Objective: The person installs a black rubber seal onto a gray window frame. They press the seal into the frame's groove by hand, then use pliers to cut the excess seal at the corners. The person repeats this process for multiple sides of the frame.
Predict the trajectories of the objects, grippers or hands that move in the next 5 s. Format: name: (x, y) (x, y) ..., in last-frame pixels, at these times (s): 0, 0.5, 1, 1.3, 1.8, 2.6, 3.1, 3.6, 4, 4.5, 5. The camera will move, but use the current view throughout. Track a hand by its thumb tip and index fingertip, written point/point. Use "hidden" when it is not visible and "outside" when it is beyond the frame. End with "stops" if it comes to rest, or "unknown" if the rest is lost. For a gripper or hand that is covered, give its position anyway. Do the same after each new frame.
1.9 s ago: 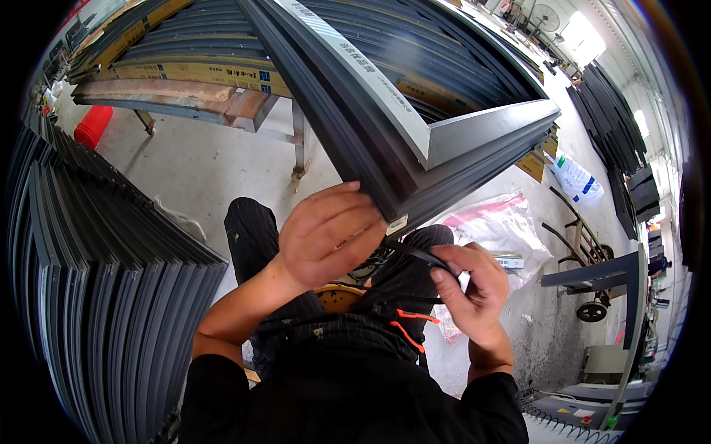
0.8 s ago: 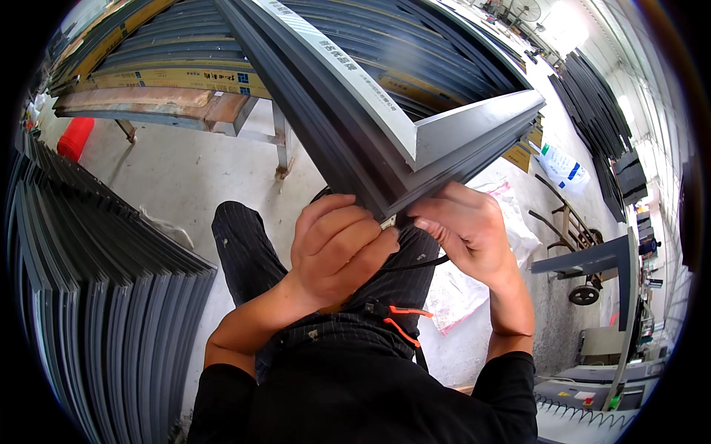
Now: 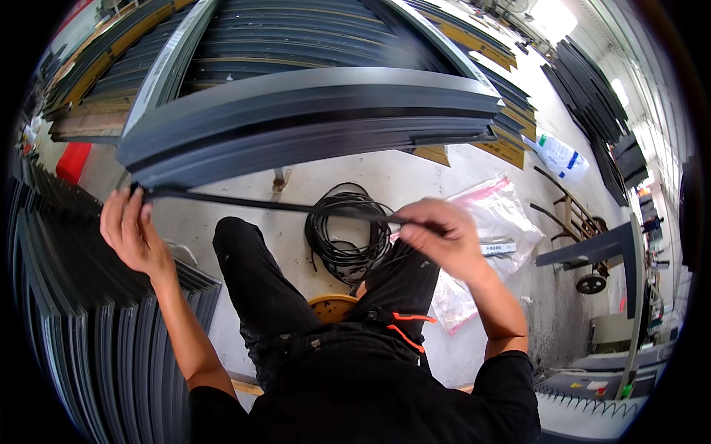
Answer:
gray aluminum window frame: (311, 111) (308, 97) (308, 97) (308, 97) (308, 97) (308, 97) (308, 97) (308, 97) (308, 97) (308, 97) (314, 90)
black rubber seal strip: (272, 205) (275, 149) (328, 144) (249, 186) (227, 217) (253, 224) (229, 210) (237, 217) (235, 220) (275, 170) (245, 180)
orange-handled pliers: (404, 326) (404, 326) (404, 326) (404, 326) (404, 326) (401, 311) (363, 274) (374, 273) (389, 283) (424, 324) (413, 328)
left hand: (147, 203)/(136, 190) (138, 193)/(129, 183) (207, 217)/(196, 195) (368, 241)/(375, 226) (346, 260)/(347, 253) (332, 250)/(330, 244) (341, 257)/(337, 251) (349, 269)/(341, 260) (311, 249)/(308, 244) (356, 159)/(385, 140) (351, 142)/(370, 132)
right hand: (402, 235)/(398, 217) (405, 142)/(401, 131) (410, 164)/(408, 155) (397, 239)/(394, 229) (391, 260)/(397, 235) (407, 289)/(390, 276) (348, 291)/(348, 268) (368, 282)/(373, 260) (378, 287)/(384, 281) (376, 334)/(386, 322) (368, 302)/(371, 287)

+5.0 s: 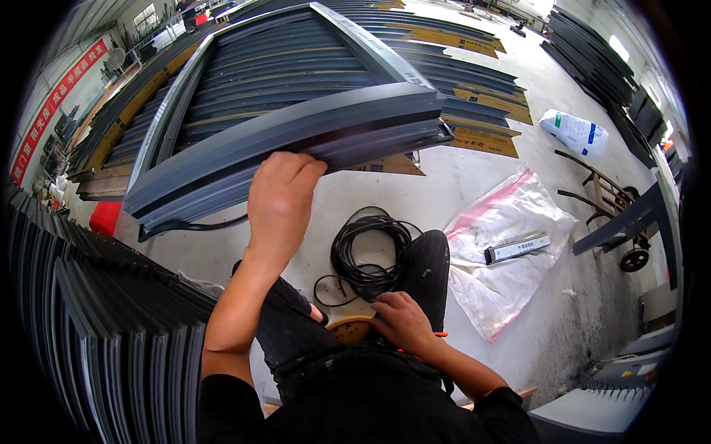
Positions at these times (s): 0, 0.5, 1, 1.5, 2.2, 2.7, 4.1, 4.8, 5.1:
gray aluminum window frame: (283, 133) (283, 135) (304, 123) (335, 120) (317, 138) (319, 146) (317, 147) (311, 137) (338, 126)
black rubber seal strip: (222, 224) (218, 233) (239, 214) (289, 218) (307, 200) (319, 189) (316, 189) (280, 196) (304, 188)
left hand: (309, 176)/(320, 164) (309, 191)/(317, 172) (313, 175)/(327, 163) (378, 172)/(391, 151) (253, 235)/(271, 208) (260, 222)/(264, 203) (267, 230)/(268, 216) (237, 233)/(236, 219) (274, 216)/(269, 211)
right hand: (375, 321)/(376, 306) (363, 311)/(363, 298) (360, 285)/(364, 277) (405, 169)/(379, 170) (388, 144)/(367, 161) (392, 148)/(389, 165) (377, 159)/(370, 164) (318, 170)/(306, 173) (331, 172)/(316, 175)

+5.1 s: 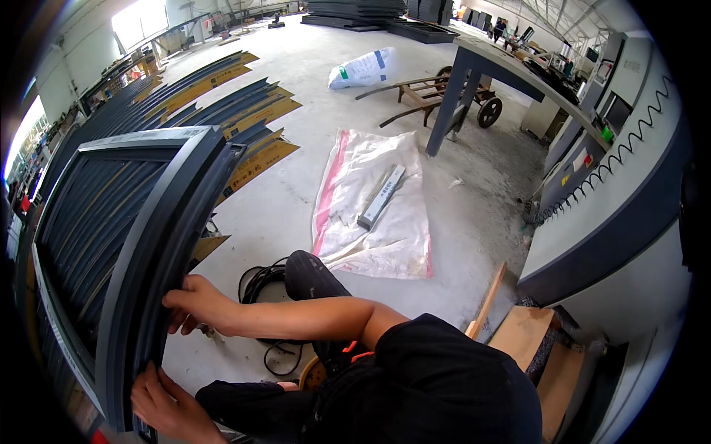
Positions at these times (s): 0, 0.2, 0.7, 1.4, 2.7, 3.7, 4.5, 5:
gray aluminum window frame: (150, 250) (148, 253) (133, 298) (131, 307) (127, 320) (125, 328) (137, 286) (124, 331)
black rubber seal strip: (159, 327) (159, 330) (164, 339) (161, 349) (161, 372) (160, 390) (157, 413) (161, 407)
left hand: (158, 366)/(154, 364) (159, 366)/(154, 364) (167, 379)/(156, 368) (164, 377)/(151, 364) (168, 402)/(152, 388) (168, 413)/(153, 403) (158, 428)/(148, 420) (170, 429)/(153, 418)
right hand: (165, 298)/(161, 307) (163, 307)/(158, 315) (170, 307)/(166, 312) (161, 330)/(159, 333) (160, 347)/(160, 351) (159, 375)/(154, 373) (153, 399)/(153, 399) (158, 399)/(155, 397)

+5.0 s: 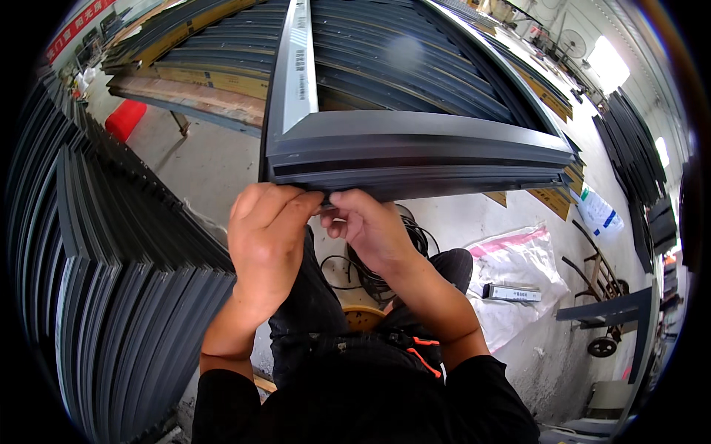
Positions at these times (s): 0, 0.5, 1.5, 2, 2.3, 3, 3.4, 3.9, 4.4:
gray aluminum window frame: (417, 142) (410, 141) (420, 142) (439, 149) (444, 156) (453, 160) (465, 172) (477, 300) (532, 298)
black rubber seal strip: (328, 202) (316, 203) (270, 207) (397, 195) (424, 196) hidden hidden hidden hidden
left hand: (299, 219)/(314, 197) (294, 215)/(300, 199) (247, 218)/(249, 211) (241, 211)/(249, 203) (249, 198)/(260, 188) (442, 233)/(471, 222) (318, 153)/(373, 153) (287, 143)/(309, 129) (572, 242)/(578, 220)
right hand: (337, 196)/(327, 188) (328, 196)/(314, 194) (298, 199)/(291, 197) (478, 181)/(468, 185) (521, 184)/(509, 189) (546, 196)/(547, 185) (490, 229)/(515, 215) (512, 391)/(541, 383) (454, 413)/(473, 408)

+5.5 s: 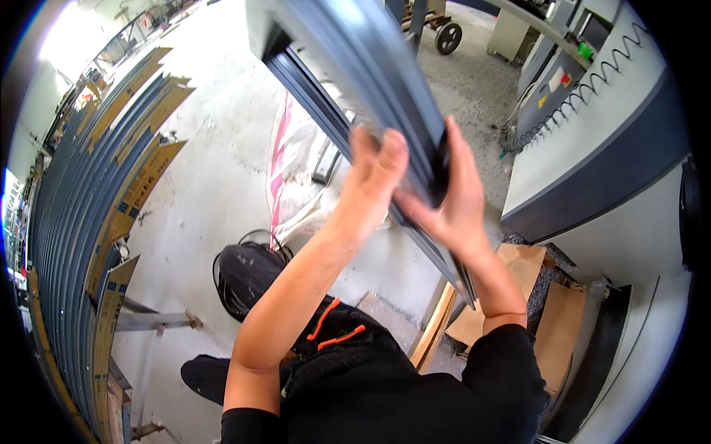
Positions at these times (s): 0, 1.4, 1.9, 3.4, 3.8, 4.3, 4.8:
gray aluminum window frame: (383, 111) (469, 156) (551, 176) (264, 351) stops
orange-handled pliers: (331, 330) (331, 330) (331, 330) (331, 330) (304, 334) (296, 333) (288, 327)
left hand: (390, 127)/(394, 120) (290, 185)/(315, 178) (302, 209)/(321, 210) (199, 333)/(207, 326) (212, 407)/(215, 400) unknown
right hand: (407, 197)/(456, 123) (623, 172)/(627, 172) (640, 233)/(639, 245) (417, 247)/(425, 236) (310, 336)/(284, 324) (286, 341)/(268, 336) (211, 431)/(194, 435)

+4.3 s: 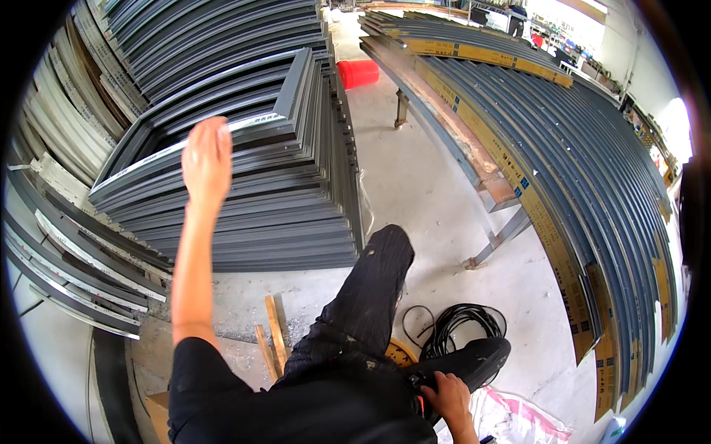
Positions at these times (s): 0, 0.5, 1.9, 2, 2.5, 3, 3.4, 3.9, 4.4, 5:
gray aluminum window frame: (200, 139) (218, 172) (471, 288) (504, 279) (577, 231) (556, 208) (571, 234) (537, 241) stops
orange-handled pliers: (422, 402) (432, 403) (432, 403) (432, 403) (432, 403) (432, 403) (432, 403) (432, 403) (423, 402) (475, 435)
left hand: (227, 132)/(222, 127) (225, 149)/(221, 170) (343, 202)/(341, 210) (413, 187)/(398, 198) (602, 220)/(583, 215) (515, 154)/(495, 160) (569, 208)/(550, 209) (479, 331)/(491, 323) (439, 338)/(435, 336) (415, 363)/(410, 360)
right hand: (422, 390)/(436, 375) (420, 306)/(429, 285) (594, 395)/(628, 367) (601, 389)/(632, 366) unknown

